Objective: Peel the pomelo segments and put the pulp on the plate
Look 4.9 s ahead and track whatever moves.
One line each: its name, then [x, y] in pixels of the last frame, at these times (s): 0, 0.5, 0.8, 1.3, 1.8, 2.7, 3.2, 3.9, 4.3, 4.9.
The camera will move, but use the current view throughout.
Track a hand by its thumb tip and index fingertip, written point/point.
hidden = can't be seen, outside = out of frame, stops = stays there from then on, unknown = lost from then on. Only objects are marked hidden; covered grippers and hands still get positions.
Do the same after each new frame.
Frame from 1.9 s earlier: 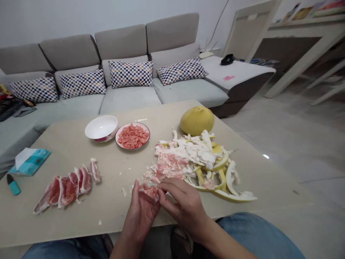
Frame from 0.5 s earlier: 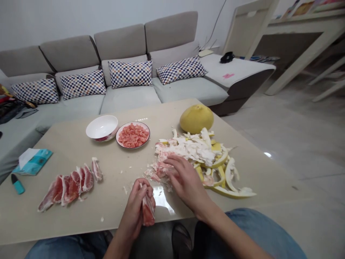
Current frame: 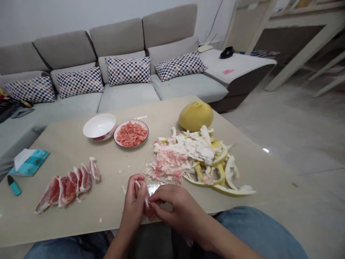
pink pomelo segment: [149, 207] [147, 204] [143, 199] [135, 196] [139, 199] [137, 198] [136, 201] [135, 196] [139, 198] [120, 195]
left hand: [145, 181]/[144, 179] [141, 185]/[138, 179] [141, 188]/[135, 176] [140, 195]/[124, 175] [139, 193]/[127, 175] [139, 194]/[133, 182] [134, 196]/[131, 181] [138, 195]/[132, 181] [139, 197]/[135, 183] [117, 194]/[113, 182]
right hand: [153, 205]/[150, 213] [156, 196]/[154, 200] [153, 192]/[154, 196] [154, 187]/[156, 191] [146, 197]/[150, 198] [149, 193]/[150, 197] [149, 195]/[154, 198] [147, 204]/[149, 204] [150, 198]/[152, 211] [168, 172]/[170, 180]

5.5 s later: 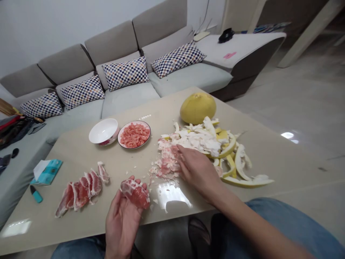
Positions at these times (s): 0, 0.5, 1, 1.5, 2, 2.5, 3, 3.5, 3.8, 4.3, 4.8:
pink pomelo segment: [136, 194] [143, 189] [149, 193] [141, 196] [146, 198] [150, 200] [150, 200] [139, 198] [145, 196] [151, 199] [152, 204]
left hand: [120, 190]/[129, 179] [131, 186]/[134, 170] [146, 197]/[145, 186] [152, 197]/[144, 185] [156, 198]/[148, 191] [158, 200]/[153, 194] [163, 207]/[152, 194] [144, 201]/[141, 186] [151, 200]/[146, 181] [148, 199]/[152, 180] [153, 200]/[152, 185]
right hand: [181, 159]/[176, 147] [160, 199]/[151, 179] [158, 191]/[152, 175] [155, 196]/[152, 195] [160, 195]/[156, 197] [161, 195]/[157, 199] [166, 203]/[165, 204] [160, 190]/[166, 201] [156, 198]/[152, 196] [156, 193]/[158, 201] [158, 188]/[163, 196]

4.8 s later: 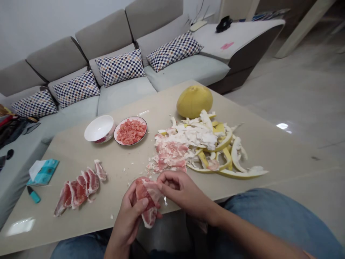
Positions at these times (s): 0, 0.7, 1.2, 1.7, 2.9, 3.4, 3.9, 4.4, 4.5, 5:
pink pomelo segment: [148, 200] [150, 199] [149, 200] [147, 197] [119, 192] [129, 187] [133, 181] [117, 129] [114, 130] [135, 175]
left hand: [149, 197]/[148, 181] [150, 192]/[147, 176] [149, 196]/[148, 181] [139, 195]/[139, 178] [109, 189]/[116, 174] [144, 184]/[135, 181] [147, 181]/[138, 177] [127, 129]/[119, 127] [124, 128]/[116, 127] [142, 175]/[143, 159]
right hand: [154, 184]/[159, 192] [153, 188]/[151, 191] [160, 182]/[159, 186] [161, 178]/[159, 182] [163, 168]/[162, 169] [162, 178]/[151, 183] [163, 176]/[154, 180] [170, 165]/[160, 163] [172, 163]/[162, 157] [175, 156]/[169, 149]

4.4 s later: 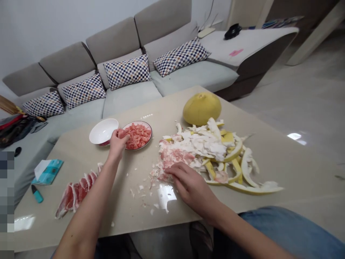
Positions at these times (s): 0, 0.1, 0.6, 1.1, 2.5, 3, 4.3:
pink pomelo segment: [122, 134] [119, 134] [139, 183] [151, 203] [152, 198] [148, 194] [124, 140]
left hand: [132, 134]/[124, 131] [129, 133]/[121, 131] [146, 184]/[147, 167] [159, 209]/[158, 196] [160, 200]/[161, 189] [158, 197]/[154, 183] [136, 130]/[135, 137]
right hand: [176, 175]/[165, 172] [177, 173]/[167, 166] [181, 165]/[174, 157] [163, 196]/[160, 192] [168, 195]/[168, 202] [175, 179]/[175, 184] [173, 171]/[181, 181]

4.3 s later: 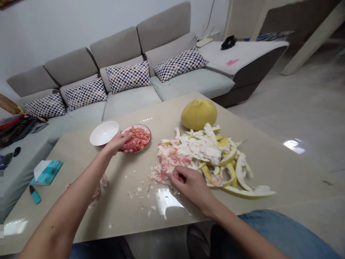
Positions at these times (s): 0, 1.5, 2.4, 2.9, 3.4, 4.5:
pink pomelo segment: [124, 142] [145, 202] [143, 198] [138, 202] [143, 201] [135, 188]
left hand: [136, 133]/[135, 139] [154, 210]/[149, 195] [150, 203]/[149, 188] [147, 209]/[140, 196] [153, 200]/[156, 198] [138, 181]/[140, 181]
right hand: [171, 173]/[178, 183] [156, 202]/[155, 202] [157, 203]/[156, 197] [163, 189]/[164, 189] [159, 194]/[159, 193] [147, 178]/[146, 176]

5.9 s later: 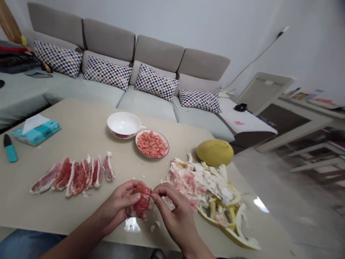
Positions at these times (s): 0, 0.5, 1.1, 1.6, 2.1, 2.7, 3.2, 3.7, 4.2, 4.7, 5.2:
pink pomelo segment: [141, 200] [135, 198] [135, 202] [136, 204] [137, 203] [136, 204] [138, 205] [137, 201] [137, 199] [135, 196] [137, 202]
left hand: [142, 194]/[145, 189] [137, 198]/[140, 181] [140, 207]/[142, 195] [138, 208]/[147, 200] [138, 206]/[148, 199] [137, 205]/[149, 199] [137, 207]/[149, 198] [142, 204]/[144, 194] [142, 201]/[143, 192] [139, 198]/[141, 189] [143, 208]/[140, 194]
right hand: [154, 194]/[153, 201] [175, 189]/[177, 204] [154, 205]/[147, 198] [150, 201]/[146, 206] [156, 206]/[149, 198] [152, 207]/[144, 203] [153, 207]/[147, 203] [171, 203]/[165, 205] [154, 195]/[153, 203] [170, 206]/[170, 212] [169, 206]/[165, 207]

